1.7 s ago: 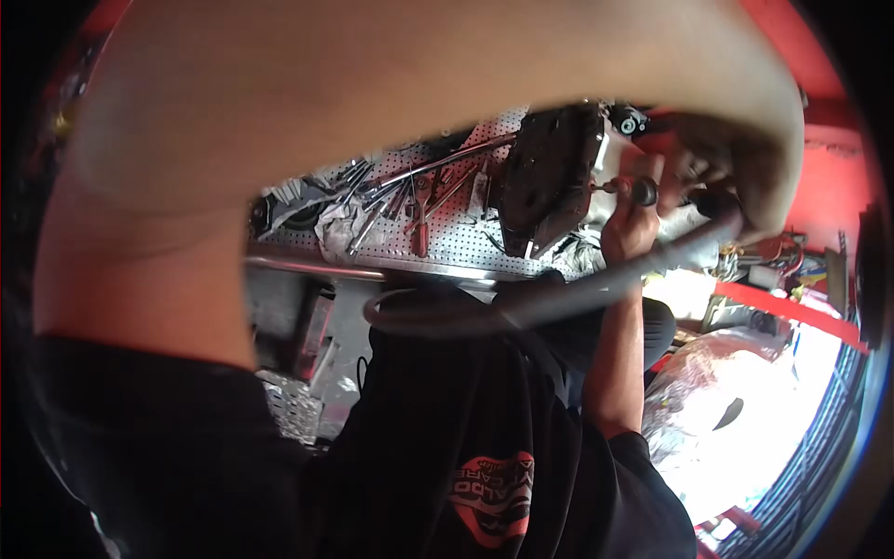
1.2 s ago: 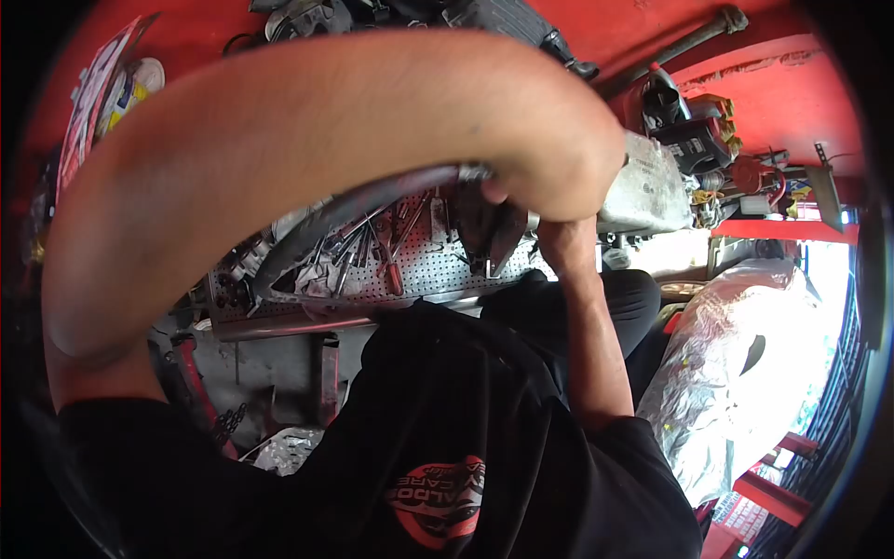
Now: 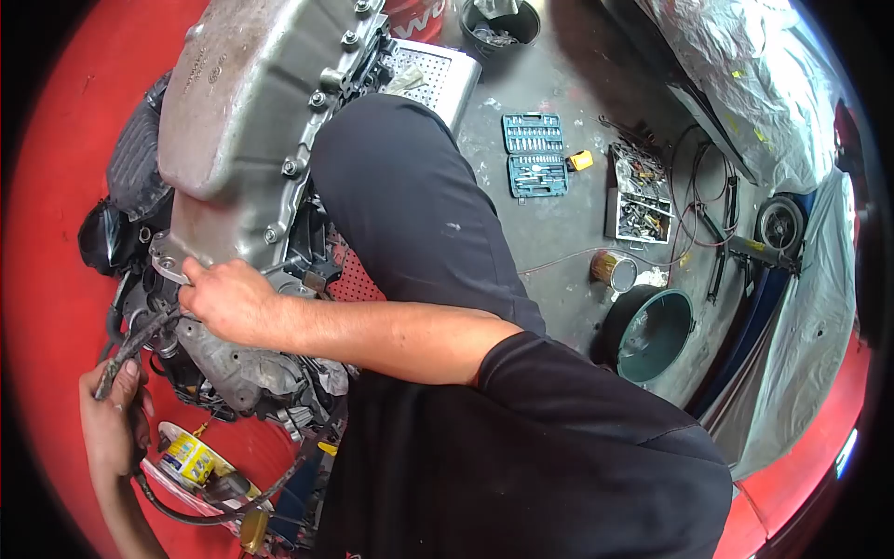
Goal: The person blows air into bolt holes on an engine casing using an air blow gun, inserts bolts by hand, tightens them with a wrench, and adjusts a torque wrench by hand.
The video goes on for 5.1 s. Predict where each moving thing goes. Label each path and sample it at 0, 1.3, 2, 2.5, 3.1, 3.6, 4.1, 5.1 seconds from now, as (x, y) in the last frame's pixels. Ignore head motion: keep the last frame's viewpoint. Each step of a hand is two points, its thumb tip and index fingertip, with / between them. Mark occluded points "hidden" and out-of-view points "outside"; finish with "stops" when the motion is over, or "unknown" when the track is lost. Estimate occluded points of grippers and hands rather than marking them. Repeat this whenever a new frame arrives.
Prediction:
right hand: (199, 312)/(201, 300) (178, 276)/(177, 262) (173, 156)/(180, 152) (173, 153)/(176, 153) (173, 156)/(175, 156) (176, 158)/(177, 158) stops

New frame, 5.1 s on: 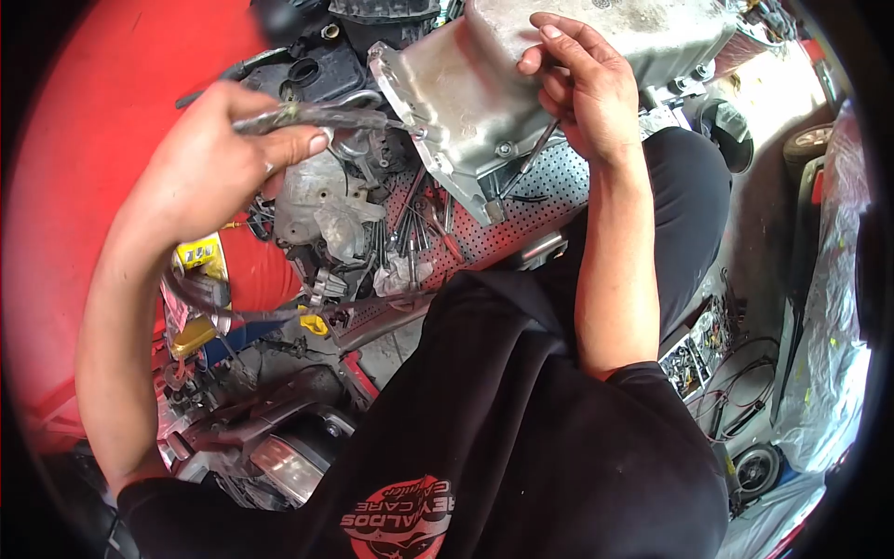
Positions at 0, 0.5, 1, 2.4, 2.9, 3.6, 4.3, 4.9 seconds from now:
air blow gun with long nozzle and hose: (310, 116) (326, 99) (353, 75) (255, 260) (349, 257) (433, 260) (388, 256) (279, 240)
thin metal rod tool: (539, 147) (537, 144) (540, 153) (402, 286) (485, 287) (444, 293) (378, 301) (372, 276)
small bolt: hidden hidden hidden hidden hidden hidden (338, 230) (327, 179)
left hand: (315, 137)/(289, 160) (314, 133)/(286, 151) (313, 143)/(296, 157) (189, 328)/(211, 320) (310, 306)/(315, 299) (399, 293)/(400, 292) (337, 268)/(327, 244) (274, 187)/(274, 169)
right hand: (552, 31)/(534, 22) (548, 34)/(532, 25) (549, 33)/(534, 23) (338, 221)/(338, 176) (417, 257)/(434, 244) (416, 222)/(424, 221) (334, 221)/(342, 239) (331, 179)/(326, 201)

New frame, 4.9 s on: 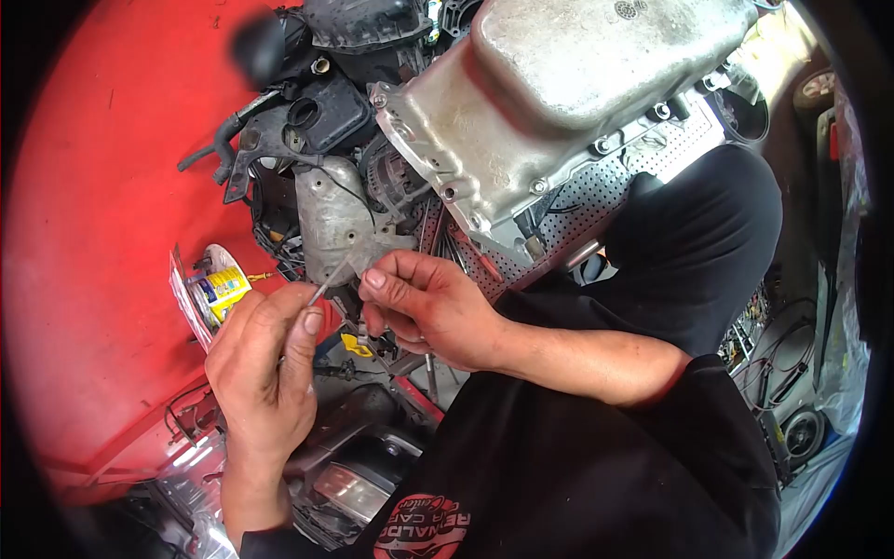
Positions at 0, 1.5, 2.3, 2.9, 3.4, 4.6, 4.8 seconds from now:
air blow gun with long nozzle and hose: (316, 296) (419, 293) stops
thin metal rod tool: (432, 372) hidden hidden (506, 294) (501, 246) (489, 309) (498, 298)
left hand: (311, 309)/(307, 292) (402, 223)/(358, 186) (469, 283)/(452, 274) (475, 278)/(459, 272) (474, 279)/(457, 272) (477, 280)/(463, 276) (476, 280)/(463, 277)
right hand: (368, 279)/(367, 299) (417, 218)/(378, 193) (446, 171)/(467, 180) (446, 170)/(453, 191) (467, 197)/(464, 179) (417, 193)/(451, 200) (416, 221)/(433, 195)

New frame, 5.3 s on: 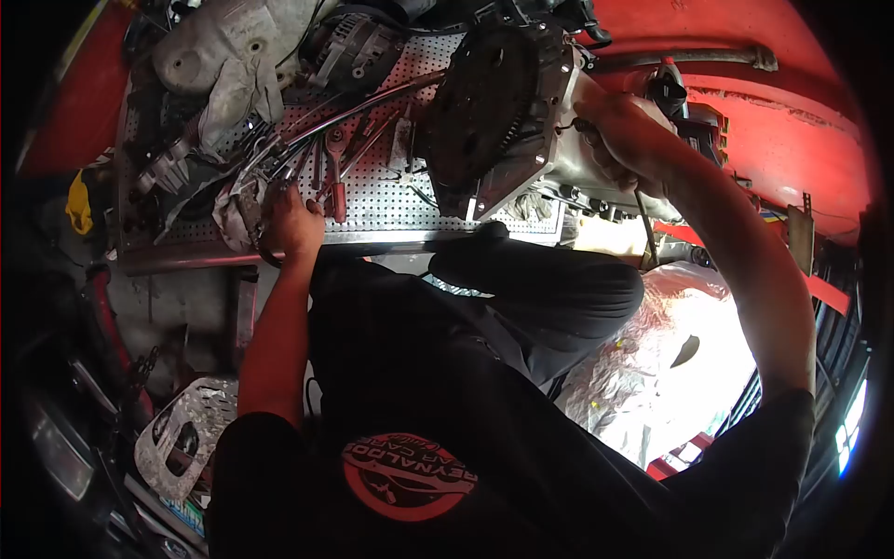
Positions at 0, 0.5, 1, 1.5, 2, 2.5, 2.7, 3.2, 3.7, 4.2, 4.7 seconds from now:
thin metal rod tool: (647, 226) (667, 188) (683, 152) hidden hidden hidden (714, 404) hidden hidden hidden (685, 174)
left hand: (310, 202)/(298, 185) (288, 198)/(273, 172) (358, 156)/(354, 119) (453, 133)/(457, 93) (580, 128)/(573, 121) (608, 158)/(596, 130) (594, 152)/(580, 130) (620, 160)/(600, 132) (568, 141)/(586, 143) (581, 135)/(556, 119) (593, 165)/(595, 138)
right hand: (575, 101)/(592, 131) (594, 138)/(590, 129) (593, 160)/(587, 139) (576, 129)/(575, 127) (659, 394)/(645, 347) (762, 451)/(733, 464) (737, 470)/(696, 467) (690, 521)/(713, 509) (733, 496)/(739, 491) (710, 160)/(707, 161) (663, 122)/(658, 128)

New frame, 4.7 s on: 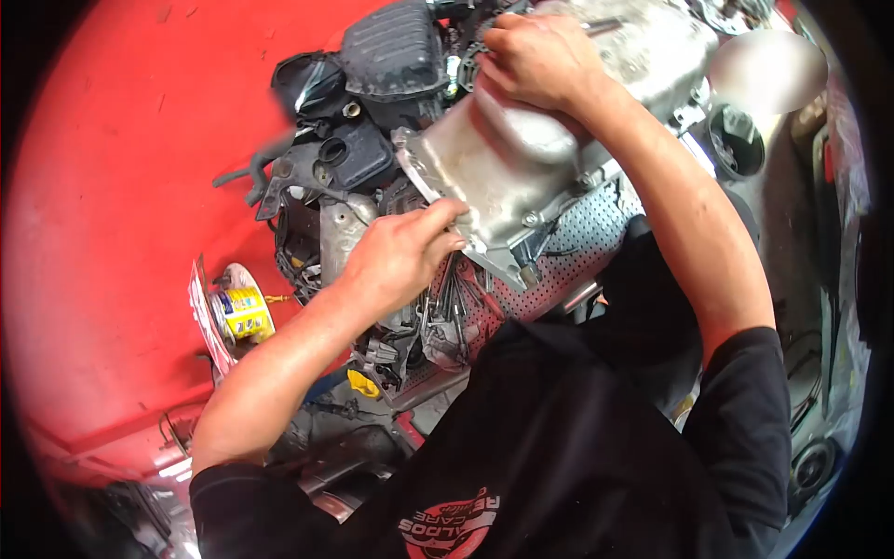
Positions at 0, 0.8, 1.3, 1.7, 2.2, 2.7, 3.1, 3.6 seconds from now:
left hand: (459, 235)/(445, 211) (449, 227)/(428, 229) (442, 234)/(432, 228) (445, 230)/(436, 224) (453, 227)/(433, 229) (455, 209)/(441, 226) (436, 243)/(444, 227) (452, 215)/(442, 212)

